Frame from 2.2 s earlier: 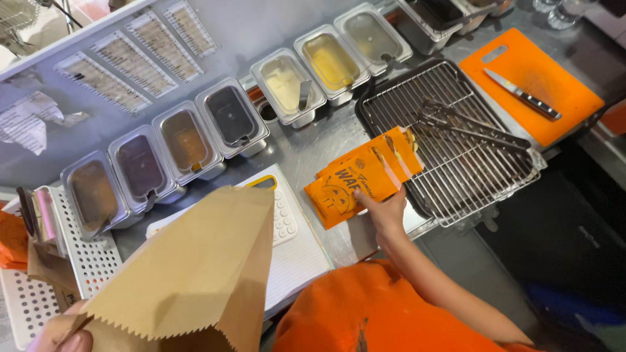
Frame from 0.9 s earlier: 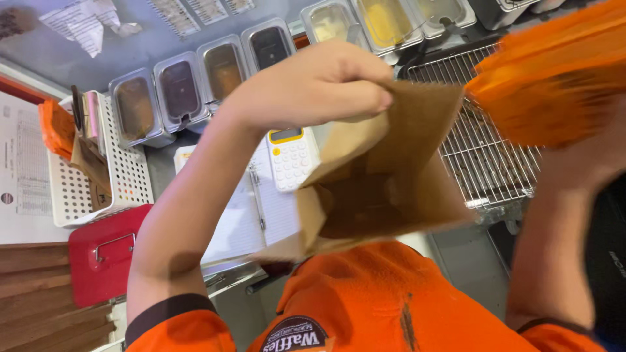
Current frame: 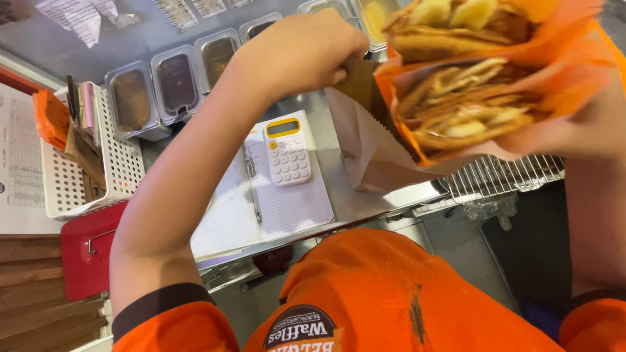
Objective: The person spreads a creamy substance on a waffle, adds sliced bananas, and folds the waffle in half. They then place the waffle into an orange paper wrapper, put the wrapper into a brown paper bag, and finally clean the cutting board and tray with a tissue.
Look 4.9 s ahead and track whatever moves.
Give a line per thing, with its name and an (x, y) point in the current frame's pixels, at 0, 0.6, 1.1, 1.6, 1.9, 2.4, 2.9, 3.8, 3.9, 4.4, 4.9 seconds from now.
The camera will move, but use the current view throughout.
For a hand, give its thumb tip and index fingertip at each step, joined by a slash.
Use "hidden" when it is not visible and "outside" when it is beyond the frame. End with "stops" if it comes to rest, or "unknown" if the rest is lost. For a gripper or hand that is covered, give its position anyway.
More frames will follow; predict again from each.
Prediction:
brown paper bag: (372, 137) (411, 155) (418, 129) (385, 188) (374, 212) (380, 184) (351, 184) (356, 158) (362, 160) (397, 208) (405, 209)
bunch of waffles in orange wrappers: (484, 83) (468, 77) (417, 136) (378, 182) (359, 204) (346, 211) (333, 218) (328, 170) (338, 166) (370, 192) hidden
left hand: (332, 76)/(343, 61) (438, 112)/(448, 15) (399, 144)/(402, 129) (379, 215)/(384, 198) (320, 163)/(309, 159) (389, 261)/(390, 218) (314, 206)/(320, 174) (337, 70)/(351, 66) (329, 77)/(345, 67) (307, 145)/(385, 154) (354, 227)/(358, 206)
right hand: (474, 128)/(492, 51) (445, 130)/(454, 53) (467, 204)/(463, 184) (419, 163)/(373, 139) (407, 190)/(390, 179) (412, 192)/(414, 181) (406, 172)/(402, 171) (381, 219)/(391, 208) (415, 223)/(421, 209) (486, 234)/(465, 218) (457, 229)/(476, 209)

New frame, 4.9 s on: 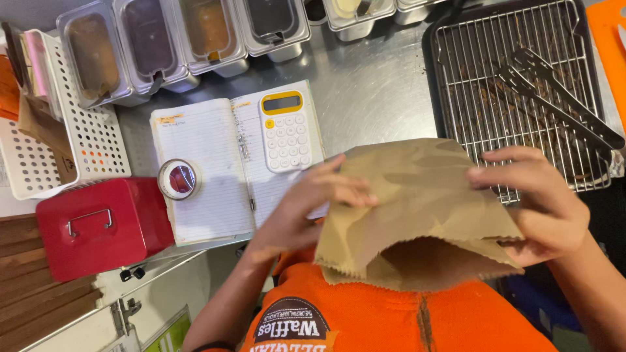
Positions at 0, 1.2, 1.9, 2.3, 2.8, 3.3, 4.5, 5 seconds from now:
brown paper bag: (416, 210) (445, 163) (436, 154) (433, 168) (370, 153) (424, 179) (415, 173) (425, 176)
left hand: (357, 224)/(363, 202) (358, 175)/(334, 151) (353, 110)/(344, 131) (354, 138)/(376, 129) (445, 201)/(467, 171) (369, 153)/(376, 139) (340, 157)/(350, 149) (408, 170)/(396, 166)
right hand: (475, 239)/(497, 215) (479, 187)/(486, 178) (503, 168)/(543, 163) (491, 187)/(495, 153) (462, 193)/(468, 181) (492, 167)/(501, 154) (462, 167)/(486, 162) (426, 170)/(436, 151)

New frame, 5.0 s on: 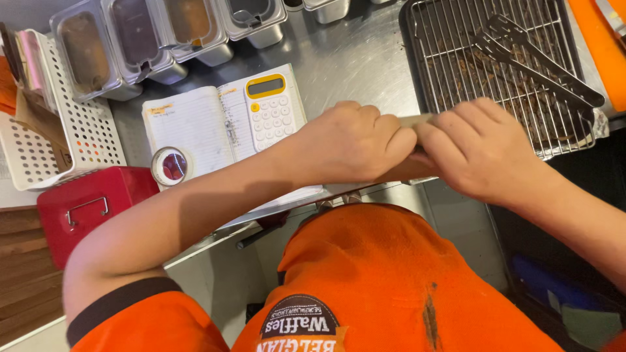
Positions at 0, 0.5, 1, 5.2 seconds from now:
brown paper bag: (411, 152) (359, 171) (360, 172) hidden
left hand: (394, 148)/(381, 143) (395, 229)/(367, 217) (378, 205)/(359, 204) outside
right hand: (412, 146)/(420, 125) (408, 230)/(402, 190) (396, 224)/(406, 199) (296, 48)/(278, 55)

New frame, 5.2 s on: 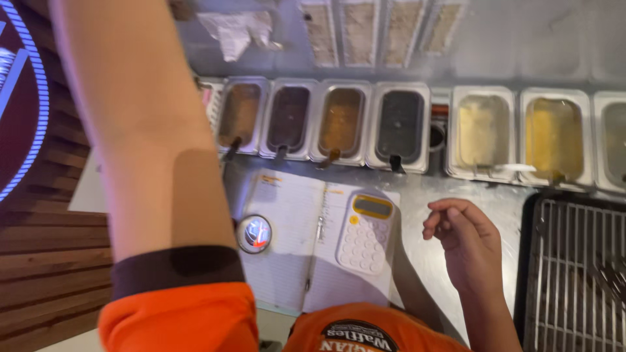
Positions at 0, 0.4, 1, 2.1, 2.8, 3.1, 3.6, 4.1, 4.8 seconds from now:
right hand: (455, 212)/(435, 208) (489, 225)/(476, 213) (511, 201)/(493, 202) outside outside outside (475, 266)/(488, 238) (443, 349)/(435, 316) outside

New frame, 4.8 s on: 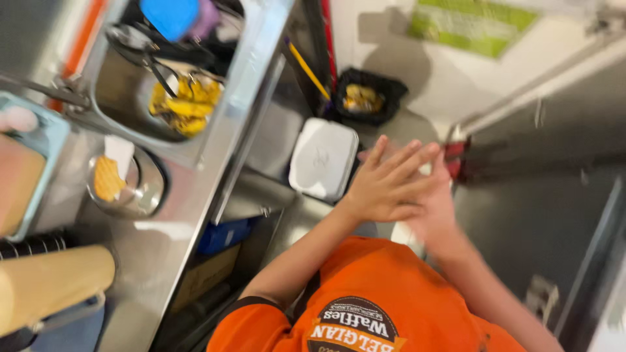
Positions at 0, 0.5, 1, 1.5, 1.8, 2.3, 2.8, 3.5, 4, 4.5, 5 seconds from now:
white tissue: hidden hidden hidden hidden hidden hidden (549, 244) outside outside outside outside
left hand: (383, 153)/(390, 123) outside outside outside outside outside (543, 239)/(569, 228) outside outside outside outside
right hand: (435, 162)/(409, 144) (414, 132)/(391, 137) (420, 129)/(400, 135) (437, 148)/(423, 153) (438, 153)/(423, 158) (461, 124)/(441, 127) (592, 312)/(592, 292) outside outside outside outside

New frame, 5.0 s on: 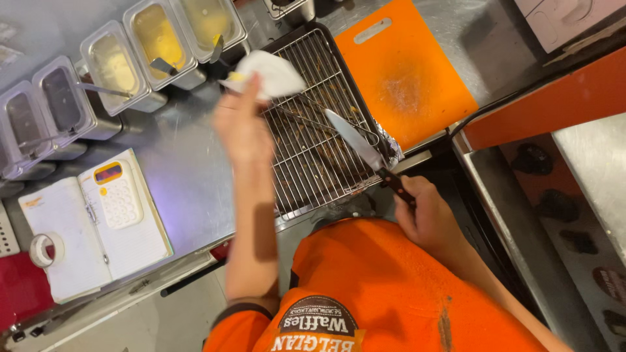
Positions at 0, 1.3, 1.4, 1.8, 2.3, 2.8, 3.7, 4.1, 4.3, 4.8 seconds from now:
black-handled knife: (372, 158) (362, 172) (373, 168) (437, 157) (421, 146) (417, 141) (410, 144) stops
white tissue: (266, 76) (347, 160) (352, 152) (374, 33) (405, 133) (362, 78) (346, 56) (384, 117) (382, 94) (377, 32)
left hand: (269, 80)/(266, 81) (334, 165)/(345, 150) (334, 156)/(344, 142) (366, 43)/(366, 39) (386, 137)/(394, 135) (354, 71)/(356, 72) (340, 68)/(349, 68) (365, 112)/(375, 113) (325, 49)/(332, 45) (376, 47)/(382, 42)
right hand: (396, 199)/(405, 179) (381, 189)/(378, 172) (395, 191)/(393, 177) (425, 175)/(430, 160) (410, 163)/(418, 146) (412, 157)/(416, 144) (405, 156)/(408, 146) stops

